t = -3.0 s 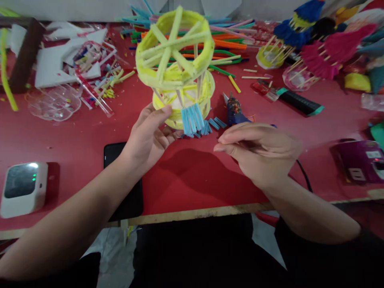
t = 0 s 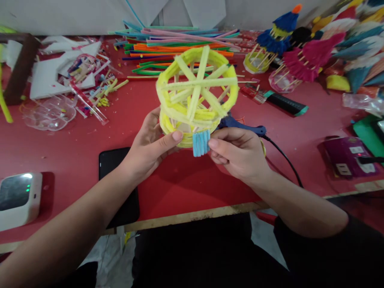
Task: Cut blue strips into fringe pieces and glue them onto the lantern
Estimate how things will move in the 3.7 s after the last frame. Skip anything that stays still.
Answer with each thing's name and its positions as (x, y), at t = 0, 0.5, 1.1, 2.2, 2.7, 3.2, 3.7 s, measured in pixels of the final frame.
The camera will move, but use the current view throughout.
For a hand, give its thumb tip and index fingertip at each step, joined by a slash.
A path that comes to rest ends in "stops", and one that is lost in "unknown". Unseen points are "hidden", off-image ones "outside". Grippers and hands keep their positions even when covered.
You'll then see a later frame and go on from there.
right hand: (205, 141)/(208, 145) (205, 142)/(210, 147) (209, 141)/(208, 144) (214, 135)/(211, 144) (210, 139)/(209, 142) (203, 143)/(205, 145) (209, 137)/(206, 146)

